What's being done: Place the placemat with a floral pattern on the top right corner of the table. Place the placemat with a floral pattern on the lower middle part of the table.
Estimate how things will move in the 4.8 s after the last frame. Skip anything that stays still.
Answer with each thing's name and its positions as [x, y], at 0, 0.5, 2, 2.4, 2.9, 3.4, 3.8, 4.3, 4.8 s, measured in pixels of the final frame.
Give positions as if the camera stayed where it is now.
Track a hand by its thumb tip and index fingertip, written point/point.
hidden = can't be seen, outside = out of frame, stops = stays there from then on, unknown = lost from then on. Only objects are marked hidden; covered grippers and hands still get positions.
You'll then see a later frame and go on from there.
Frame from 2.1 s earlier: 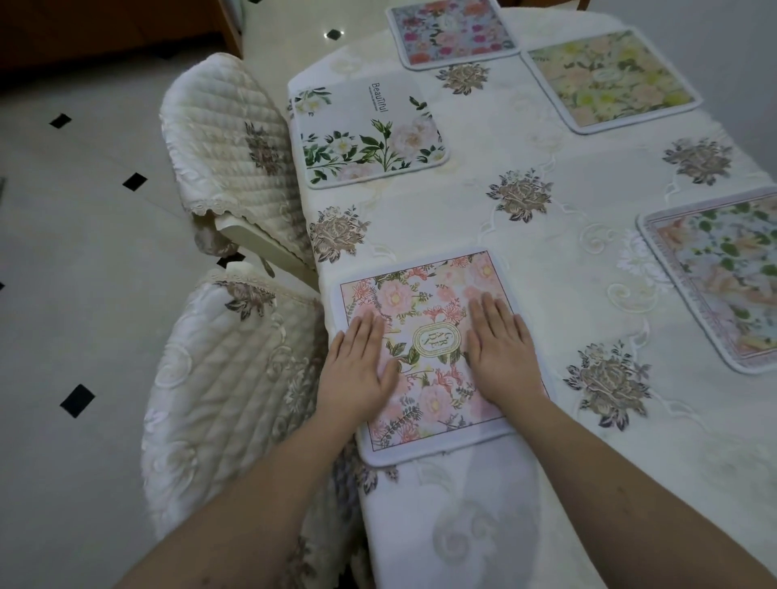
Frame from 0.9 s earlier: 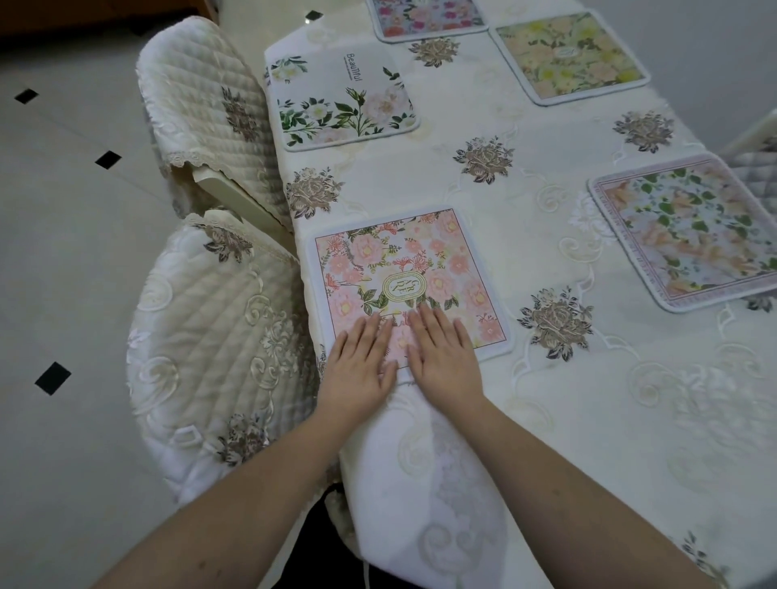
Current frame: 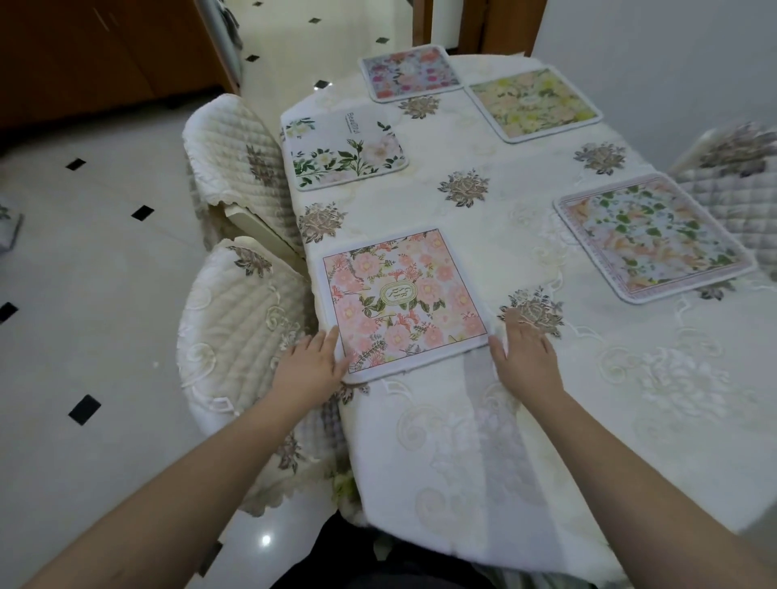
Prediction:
left hand: [349, 353]/[333, 323] [340, 373]/[327, 326] outside outside outside outside [7, 191]/[27, 180] [37, 137]/[44, 130] [41, 87]/[54, 79]
right hand: [494, 336]/[512, 311] [429, 370]/[447, 327] [51, 442]/[89, 396] [51, 378]/[84, 342] outside/[25, 288] outside/[28, 241] [56, 186]/[87, 174] [71, 136]/[99, 133] [70, 92]/[97, 89]

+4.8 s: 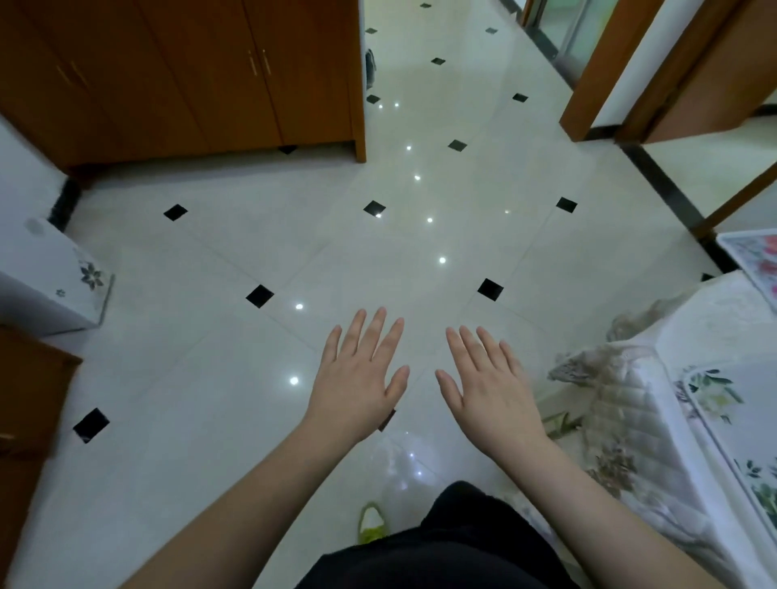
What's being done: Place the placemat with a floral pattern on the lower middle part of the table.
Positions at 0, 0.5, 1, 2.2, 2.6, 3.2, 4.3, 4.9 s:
left hand: [402, 364]/[395, 321] [482, 255]/[474, 227] [541, 193]/[536, 168] [669, 114]/[675, 108] [734, 124]/[745, 118] outside outside outside
right hand: [444, 370]/[459, 340] [527, 265]/[540, 246] [569, 204]/[585, 189] [684, 143]/[705, 145] [747, 150]/[767, 157] outside outside outside

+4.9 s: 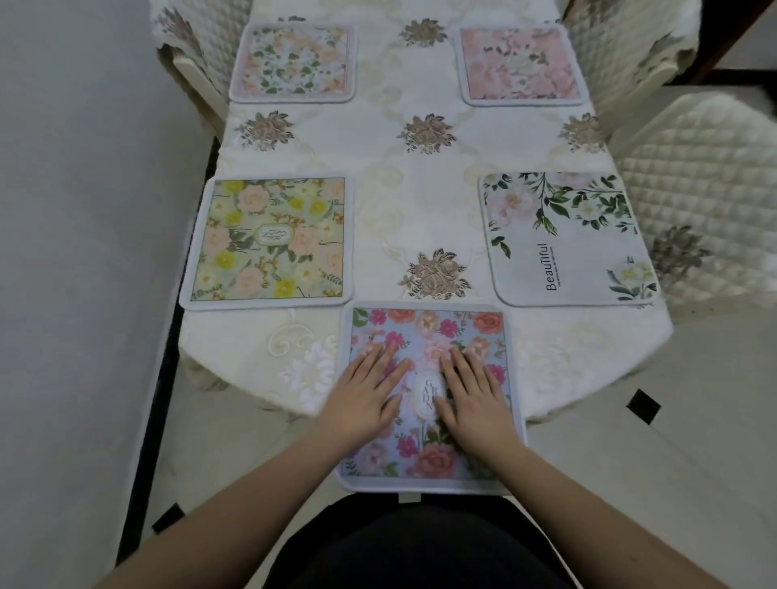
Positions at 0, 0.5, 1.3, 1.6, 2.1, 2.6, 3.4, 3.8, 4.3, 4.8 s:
blue placemat with pink flowers: [427, 395] [427, 395] [430, 398] [430, 399] [481, 380] [746, 475] outside outside outside outside
left hand: [397, 393]/[401, 359] [386, 391]/[392, 361] [362, 384]/[370, 356] [365, 380]/[344, 340] [410, 332]/[402, 285] [645, 366]/[653, 289] outside outside outside outside
right hand: [437, 398]/[447, 362] [460, 393]/[467, 355] [496, 385]/[524, 352] [491, 395]/[518, 352] [563, 401]/[609, 357] outside outside outside outside outside

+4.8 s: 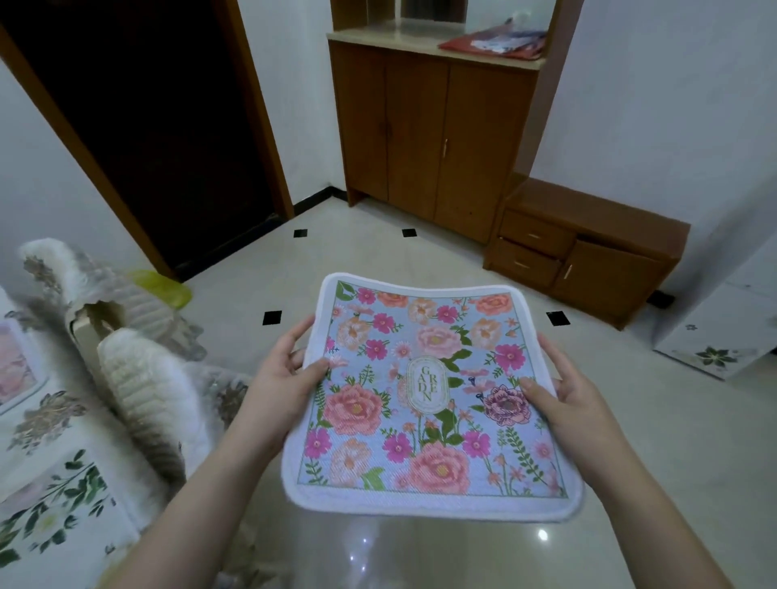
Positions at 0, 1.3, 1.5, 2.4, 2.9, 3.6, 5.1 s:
blue placemat with pink flowers: [426, 385] [275, 224] [269, 207] [198, 178] [141, 172] [125, 139] outside
left hand: [337, 362]/[320, 317] [209, 232]/[189, 211] [208, 216]/[187, 197] [144, 195]/[119, 185] [85, 189]/[57, 181] [78, 150]/[52, 141] outside
right hand: [517, 378]/[531, 330] [326, 202]/[325, 177] [315, 186]/[313, 165] [232, 155]/[223, 137] [175, 150]/[165, 132] [154, 124]/[143, 111] outside

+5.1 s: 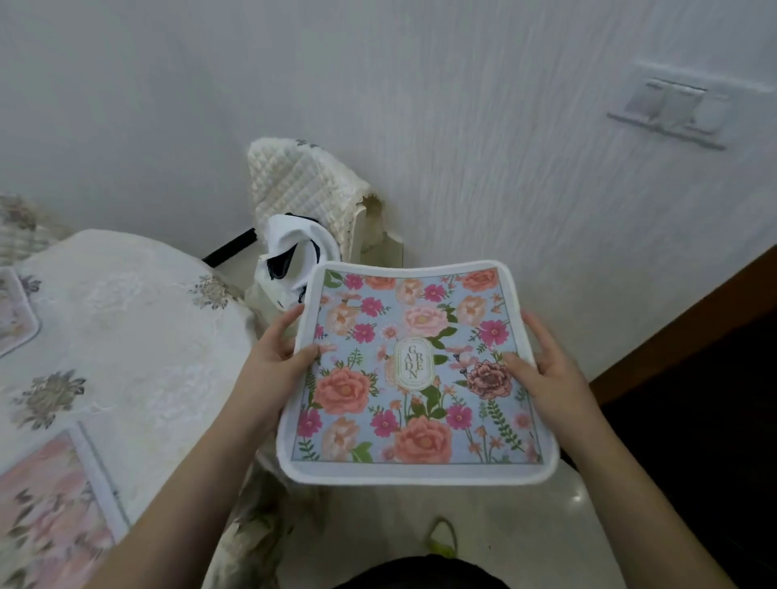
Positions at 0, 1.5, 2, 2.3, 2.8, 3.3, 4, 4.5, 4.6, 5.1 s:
blue placemat with pink flowers: [414, 363] [184, 291] [151, 278] [158, 270] [144, 303] [150, 331] [133, 318] [138, 322] stops
left hand: [324, 343]/[309, 305] [92, 328]/[50, 316] [77, 323]/[27, 327] [102, 310]/[54, 323] [112, 349]/[74, 382] [133, 385]/[117, 406] [138, 366]/[132, 373] [150, 364]/[135, 377] [150, 365]/[134, 377] [157, 369]/[147, 384]
right hand: [502, 352]/[512, 309] [231, 240]/[221, 215] [178, 225]/[161, 208] [174, 223]/[152, 207] [139, 251]/[116, 246] [136, 278]/[129, 280] [102, 276]/[92, 278] [109, 283]/[100, 288] stops

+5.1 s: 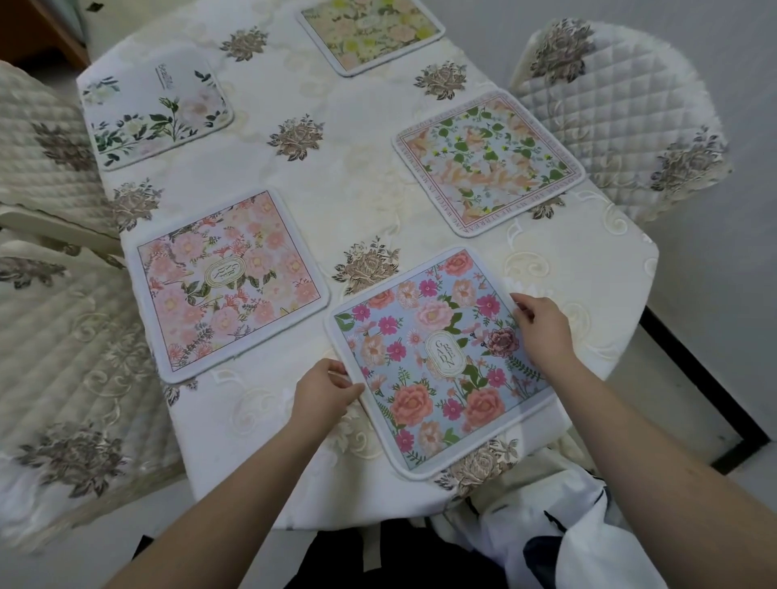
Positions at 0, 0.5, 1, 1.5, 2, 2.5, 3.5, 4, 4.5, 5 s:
left hand: [362, 384]/[346, 375] [353, 340]/[345, 330] [390, 331]/[381, 304] [389, 335]/[374, 299] [375, 338]/[358, 299] [392, 338]/[387, 303] [420, 344]/[422, 307] [387, 337]/[390, 295] [379, 340]/[387, 306] [384, 383]/[399, 346]
right hand: [518, 311]/[512, 296] [479, 299]/[473, 284] [394, 321]/[393, 292] [408, 298]/[412, 266] [480, 285]/[490, 258] [463, 312]/[479, 285] [431, 346]/[453, 317] [478, 370]/[505, 344] [462, 384]/[499, 362] [400, 408]/[424, 388]

